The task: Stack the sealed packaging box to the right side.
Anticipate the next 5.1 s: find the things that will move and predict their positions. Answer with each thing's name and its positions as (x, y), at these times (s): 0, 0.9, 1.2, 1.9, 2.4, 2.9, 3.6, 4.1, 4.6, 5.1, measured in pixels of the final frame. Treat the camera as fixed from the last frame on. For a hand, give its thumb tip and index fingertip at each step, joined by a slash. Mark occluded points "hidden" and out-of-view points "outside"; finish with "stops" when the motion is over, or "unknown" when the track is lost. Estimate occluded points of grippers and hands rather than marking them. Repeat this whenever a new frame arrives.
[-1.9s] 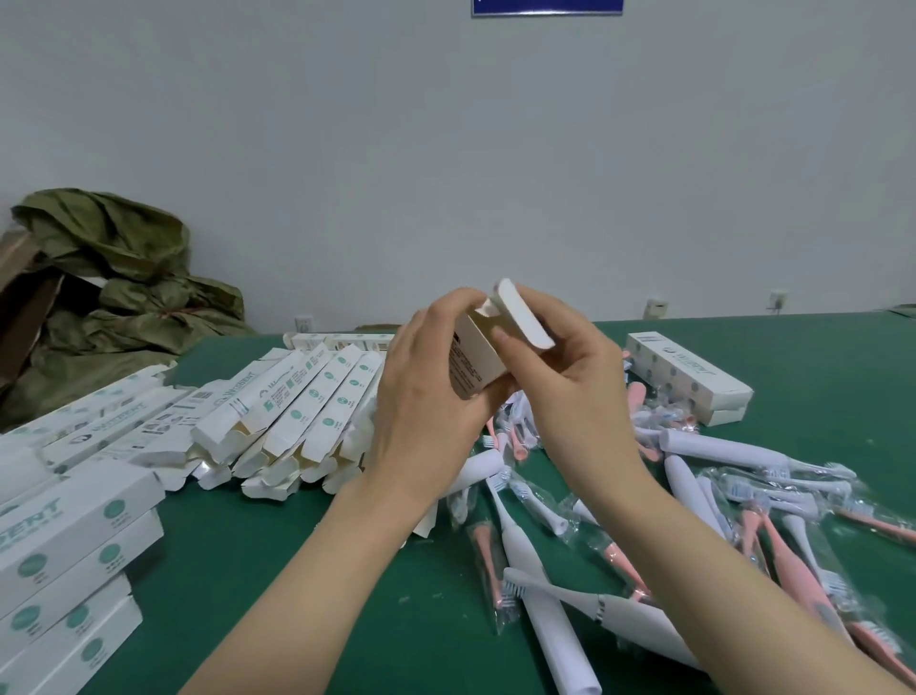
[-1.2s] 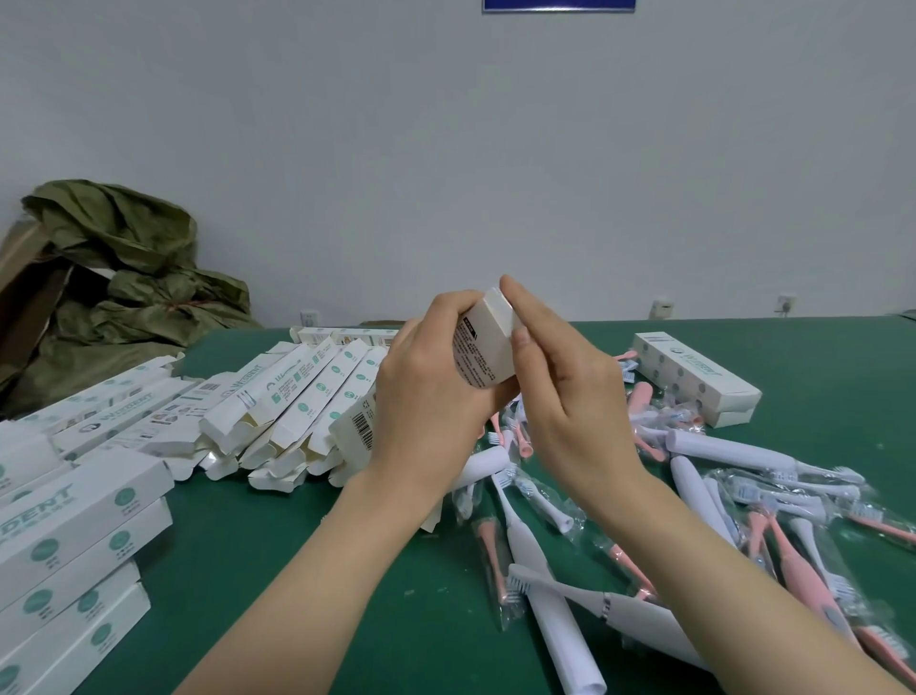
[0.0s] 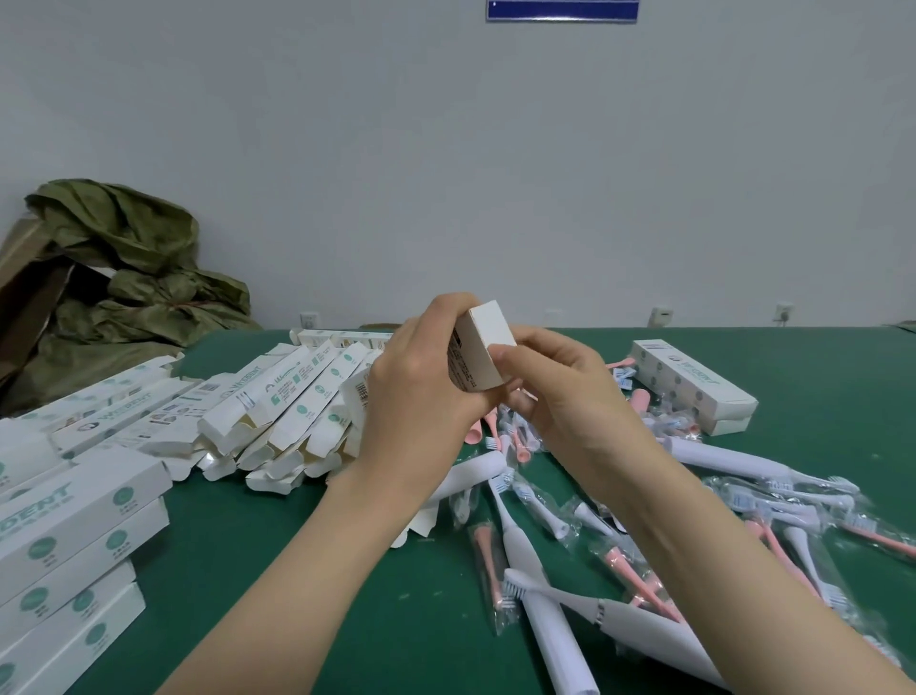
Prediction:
white Wisdent toothbrush box: (458, 361) (485, 371) (472, 376) (472, 370) (405, 348) (403, 378) (450, 384) (449, 379) (456, 377) (368, 430)
white electric toothbrush: (455, 479) (455, 479) (455, 479) (455, 479) (433, 517) (539, 398) (608, 288) hidden hidden hidden
wrapped white brush head: hidden hidden hidden hidden hidden hidden hidden hidden (556, 368) (530, 292)
left hand: (513, 373)/(481, 306) (463, 368)/(446, 340) (493, 413)/(472, 343) (526, 366)/(488, 358) (441, 350)/(440, 313) (435, 378)/(426, 340) (479, 393)/(463, 354) (476, 394)/(460, 351) (496, 390)/(470, 334) (443, 356)/(424, 307)
right hand: (487, 352)/(468, 343) (532, 364)/(568, 343) (550, 320)/(524, 343) (514, 342)/(508, 378) (480, 481)/(456, 446) (572, 359)/(580, 334) (675, 248)/(719, 223) (508, 365)/(497, 361) (569, 300)/(563, 304) (584, 274)/(573, 285)

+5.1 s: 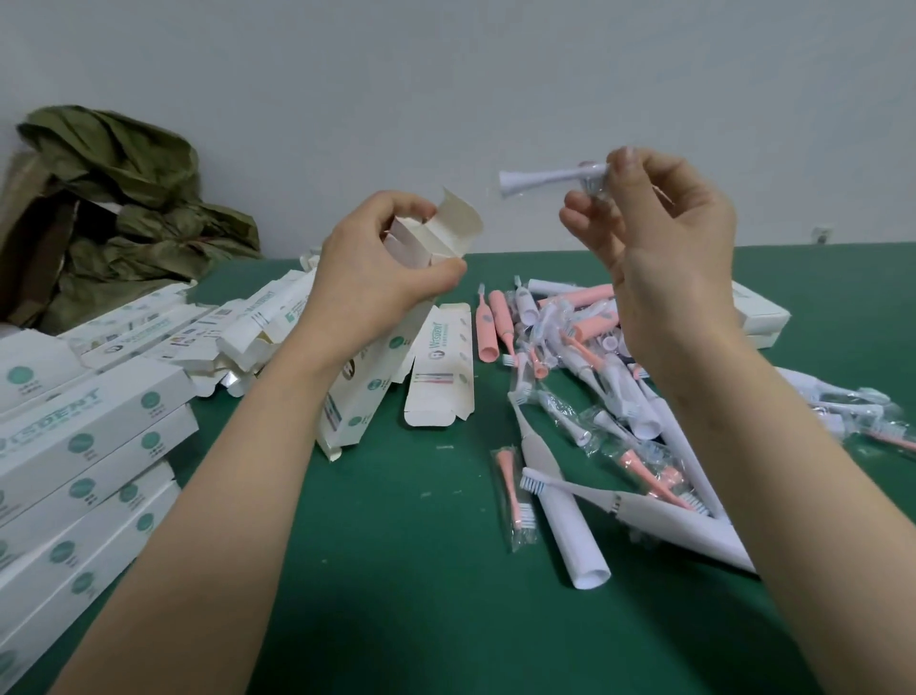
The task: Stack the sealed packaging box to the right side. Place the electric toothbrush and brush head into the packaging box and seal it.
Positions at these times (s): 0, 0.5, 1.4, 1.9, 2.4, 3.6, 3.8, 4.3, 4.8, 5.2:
white Wisdent toothbrush box: (384, 337) (450, 413) (503, 329) (524, 270) (471, 315) (491, 330) (487, 336) (500, 346) (486, 329) (419, 293)
wrapped white brush head: (555, 178) (542, 330) hidden hidden hidden hidden hidden hidden hidden hidden
wrapped pink brush head: (512, 494) (512, 494) (512, 494) (512, 494) (512, 494) (512, 494) (512, 494) (512, 494) (473, 467) (516, 416)
left hand: (460, 259)/(438, 205) (567, 427)/(564, 351) (406, 370)/(395, 332) (486, 217)/(455, 173) (493, 203)/(465, 176) (578, 279)/(514, 222) (549, 263)/(506, 225) (555, 250)/(520, 229) (505, 223)/(469, 210) (309, 202)/(303, 228)
right hand: (617, 152)/(605, 165) (570, 339)/(551, 353) (593, 304)/(593, 311) (557, 341)/(536, 340) (487, 382)/(481, 403) (536, 225)/(503, 206) (512, 241)/(497, 242) (564, 270)/(533, 248) (477, 445)/(481, 408) (500, 386)/(496, 361)

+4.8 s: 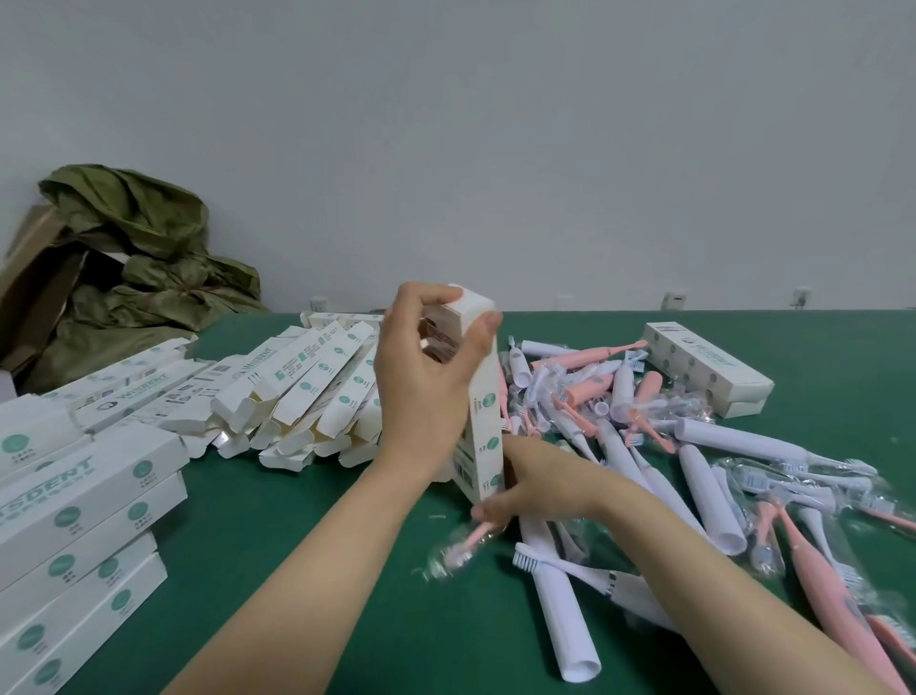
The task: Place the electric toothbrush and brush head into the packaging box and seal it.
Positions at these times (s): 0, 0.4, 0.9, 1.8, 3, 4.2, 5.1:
white Wisdent toothbrush box: (479, 401) (416, 364) (496, 391) (459, 344) (448, 393) (487, 420) (509, 403)
wrapped pink brush head: (465, 546) (509, 492) (509, 492) (509, 492) (573, 335) hidden hidden
left hand: (498, 308)/(465, 296) (315, 281)/(308, 303) (408, 475)/(426, 391) (505, 455)/(501, 395) (407, 460)/(389, 396) (470, 378)/(442, 333) (505, 341)/(514, 349)
right hand: (470, 516)/(474, 476) (493, 456)/(490, 429) (642, 289)/(634, 271) (570, 368)/(557, 384) (536, 328)/(539, 338) (554, 327)/(544, 306) (547, 365)/(548, 371)

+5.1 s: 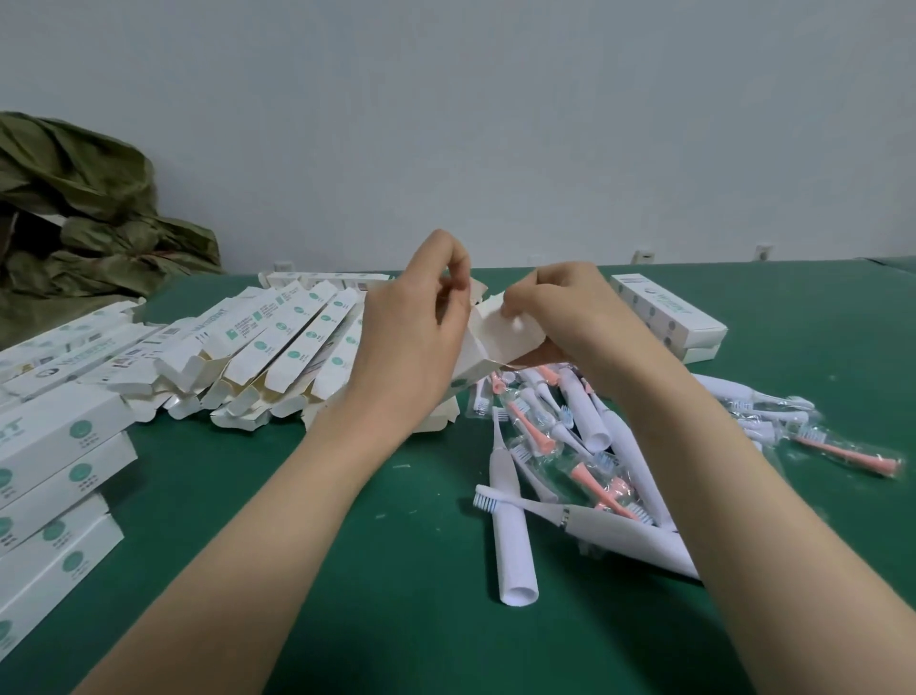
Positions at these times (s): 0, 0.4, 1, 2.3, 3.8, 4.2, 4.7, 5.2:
white Wisdent toothbrush box: (465, 348) (434, 363) (373, 395) (364, 393) (365, 393) (376, 391) (368, 386) (373, 379)
wrapped white brush head: hidden hidden hidden hidden (515, 307) (495, 334) (465, 301) (478, 299)
left hand: (459, 284)/(466, 291) (522, 352)/(497, 308) (486, 382)/(478, 333) (478, 373)/(460, 315) (484, 376)/(455, 312) (500, 384)/(475, 315) (495, 367)/(455, 293) (491, 355)/(446, 281)
right hand: (504, 310)/(504, 315) (508, 319)/(503, 326) (541, 375)/(567, 388) (512, 308)/(478, 303) (501, 310)/(495, 303) (483, 340)/(470, 326) (479, 298)/(475, 300) (495, 286)/(503, 291)

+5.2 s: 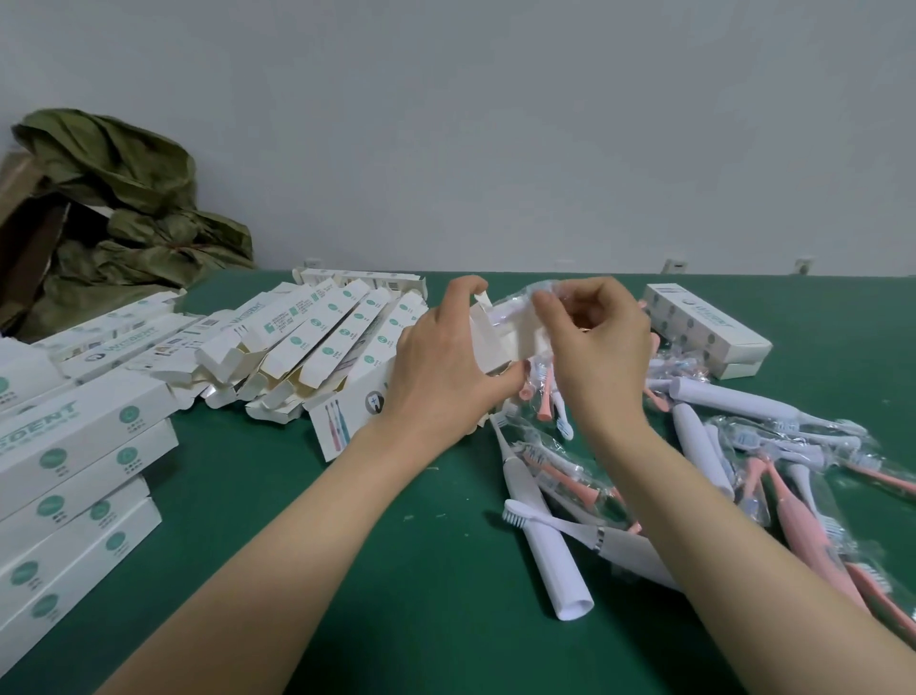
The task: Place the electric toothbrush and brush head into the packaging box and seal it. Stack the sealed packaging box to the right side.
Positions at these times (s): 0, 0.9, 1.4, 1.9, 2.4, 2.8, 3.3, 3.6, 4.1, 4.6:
white Wisdent toothbrush box: (408, 380) (442, 373) (412, 364) (447, 356) (372, 351) (449, 328) (759, 258) (732, 286) (740, 267) (740, 267)
white Wisdent toothbrush box: hidden hidden hidden hidden hidden hidden (457, 349) (457, 349) (449, 363) (419, 350)
left hand: (527, 361)/(485, 284) (518, 417)/(514, 298) (520, 349)/(512, 329) (480, 396)/(463, 335) (460, 355)/(473, 290) (468, 368)/(471, 291) (496, 395)/(498, 380) (495, 395)/(497, 385) (464, 401)/(433, 380) (434, 366)/(423, 315)
right hand: (536, 291)/(544, 297) (494, 341)/(517, 324) (495, 343)/(475, 334) (521, 314)/(498, 304) (504, 325)/(517, 284) (489, 378)/(496, 304) (738, 296)/(770, 306) (721, 318)/(766, 337) (640, 295)/(657, 271) (461, 335)/(482, 349)

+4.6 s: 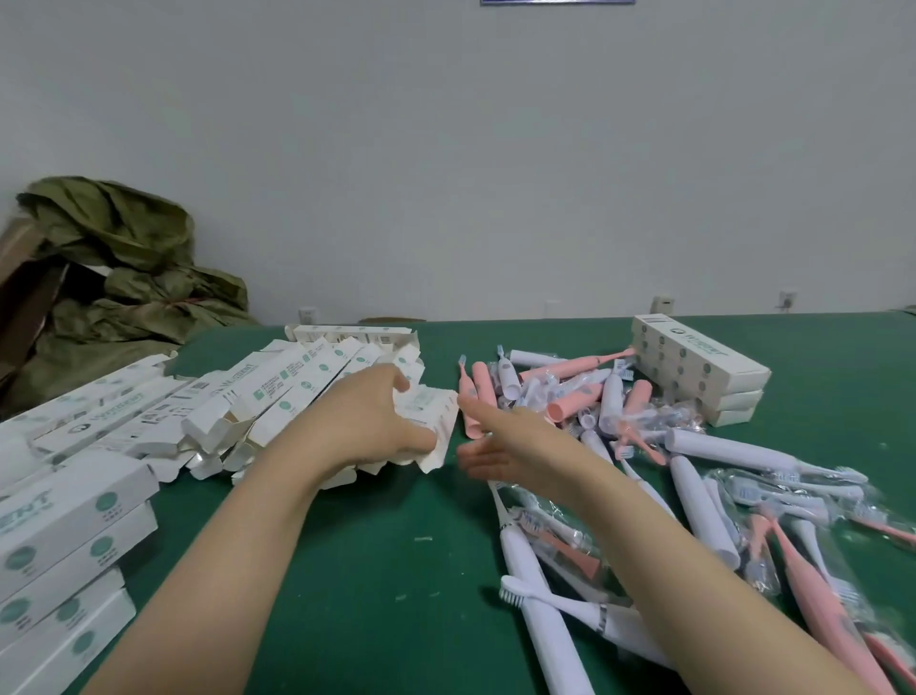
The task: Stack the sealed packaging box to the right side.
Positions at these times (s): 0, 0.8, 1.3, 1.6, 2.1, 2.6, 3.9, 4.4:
white Wisdent toothbrush box: (408, 418) (454, 321) (403, 294) (453, 322) (433, 381) (435, 412) (460, 362) (402, 402)
left hand: (424, 432)/(413, 378) (401, 285)/(402, 263) (482, 316)/(413, 252) (508, 331)/(475, 267) (513, 341)/(466, 310) (512, 405)/(474, 327) (389, 335)/(307, 285) (465, 332)/(486, 331)
right hand: (451, 398)/(473, 408) (494, 347)/(476, 353) (478, 356)/(464, 368) (515, 287)/(448, 302) (484, 305)/(459, 258) (495, 331)/(467, 300) (538, 326)/(530, 354) (494, 339)/(486, 354)

